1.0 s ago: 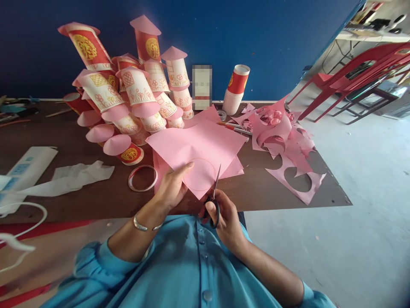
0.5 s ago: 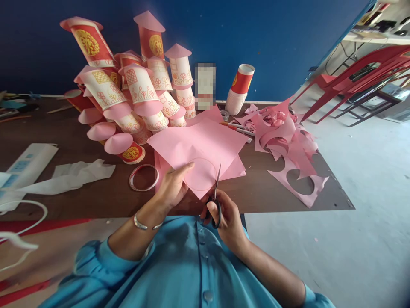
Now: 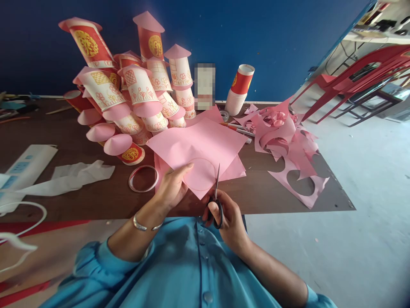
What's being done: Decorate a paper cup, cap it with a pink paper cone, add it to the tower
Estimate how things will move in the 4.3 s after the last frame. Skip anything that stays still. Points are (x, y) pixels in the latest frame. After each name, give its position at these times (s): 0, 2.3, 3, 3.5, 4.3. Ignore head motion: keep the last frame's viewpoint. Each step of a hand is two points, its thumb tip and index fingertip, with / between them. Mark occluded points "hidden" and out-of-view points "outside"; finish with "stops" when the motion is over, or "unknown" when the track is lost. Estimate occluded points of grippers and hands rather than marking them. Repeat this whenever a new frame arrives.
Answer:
black-handled scissors: (215, 198) (215, 198) (217, 195) (220, 189) (218, 183)
left hand: (193, 161)/(195, 162) (187, 163)/(187, 161) (187, 165)/(188, 162) (194, 174)/(190, 166) (192, 175)/(189, 166)
right hand: (209, 199)/(206, 205) (207, 202)/(209, 212) (212, 199)/(209, 204) (212, 192)/(212, 198) (214, 187)/(218, 197)

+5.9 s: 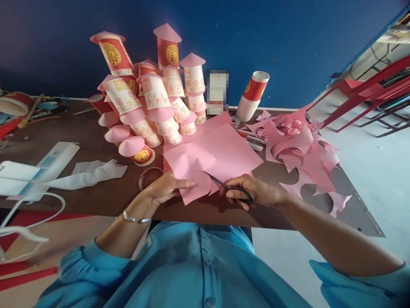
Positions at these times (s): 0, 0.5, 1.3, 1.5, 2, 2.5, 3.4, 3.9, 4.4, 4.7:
black-handled scissors: (227, 187) (231, 189) (224, 186) (225, 186) (225, 186) (225, 182) (219, 178) stops
pink paper sheet: (213, 157) (222, 162) (224, 164) (224, 165) (225, 165) (223, 160) (219, 156) stops
left hand: (199, 184)/(196, 174) (200, 180)/(200, 170) (200, 183)/(200, 174) (200, 181)/(199, 178) (201, 181)/(197, 179) (198, 179)/(197, 173) (195, 168)/(195, 164) stops
right hand: (222, 194)/(229, 202) (226, 199)/(231, 204) (219, 191)/(224, 202) (220, 191)/(225, 202) (221, 189)/(227, 201) (222, 185)/(227, 197) (215, 183)/(219, 193) stops

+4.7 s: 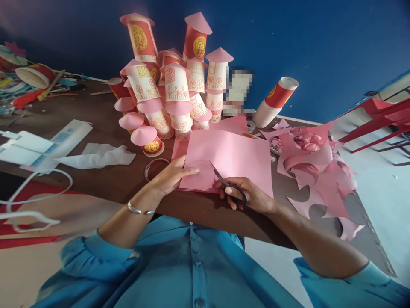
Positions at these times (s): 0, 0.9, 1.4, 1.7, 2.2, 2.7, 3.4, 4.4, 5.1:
pink paper sheet: (229, 161) (230, 161) (230, 161) (231, 160) (231, 159) (232, 159) (235, 169) (236, 169) (238, 169)

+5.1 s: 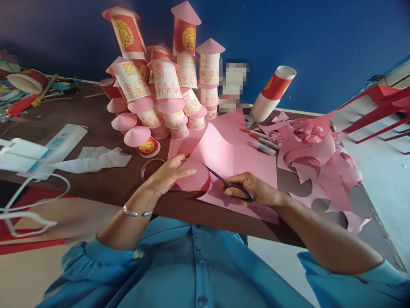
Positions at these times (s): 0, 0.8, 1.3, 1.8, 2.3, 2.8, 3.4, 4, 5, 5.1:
left hand: (199, 170)/(199, 157) (200, 173)/(199, 158) (198, 167)/(193, 155) (200, 173)/(200, 164) (201, 174)/(203, 164) (201, 174)/(202, 166) (199, 165)/(197, 169) (201, 170)/(198, 173) (202, 177)/(203, 178) (202, 177)/(203, 178)

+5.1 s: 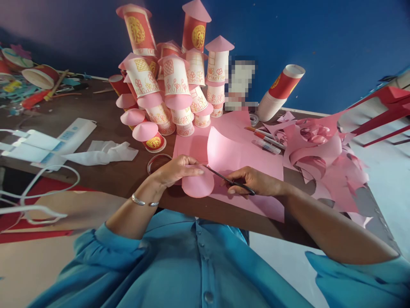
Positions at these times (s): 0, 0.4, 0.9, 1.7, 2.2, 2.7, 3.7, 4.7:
black-handled scissors: (231, 181) (228, 180) (227, 179) (227, 179) (235, 162) (233, 153) (230, 161) (230, 161)
pink paper sheet: (242, 163) (241, 161) (239, 160) (238, 161) (252, 169) stops
pink paper circle: hidden hidden hidden (195, 185) (192, 171) (205, 165) (208, 140) (211, 141)
left hand: (207, 172)/(208, 174) (205, 174)/(208, 174) (205, 174)/(206, 176) (205, 175)/(198, 179) (196, 158)/(193, 161) (217, 155)/(215, 156) (213, 136)/(209, 138) (216, 142)/(213, 143)
right hand: (226, 193)/(226, 193) (223, 194)/(226, 192) (223, 190)/(226, 192) (225, 190)/(229, 192) (225, 172)/(227, 170) (220, 162)/(225, 160) (219, 164)/(223, 164) (220, 164)/(223, 165)

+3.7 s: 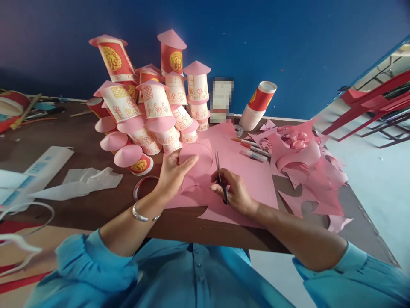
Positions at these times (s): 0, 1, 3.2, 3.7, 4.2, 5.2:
right hand: (208, 185)/(213, 181) (210, 185)/(214, 183) (209, 188)/(214, 187) (209, 188)/(214, 188) stops

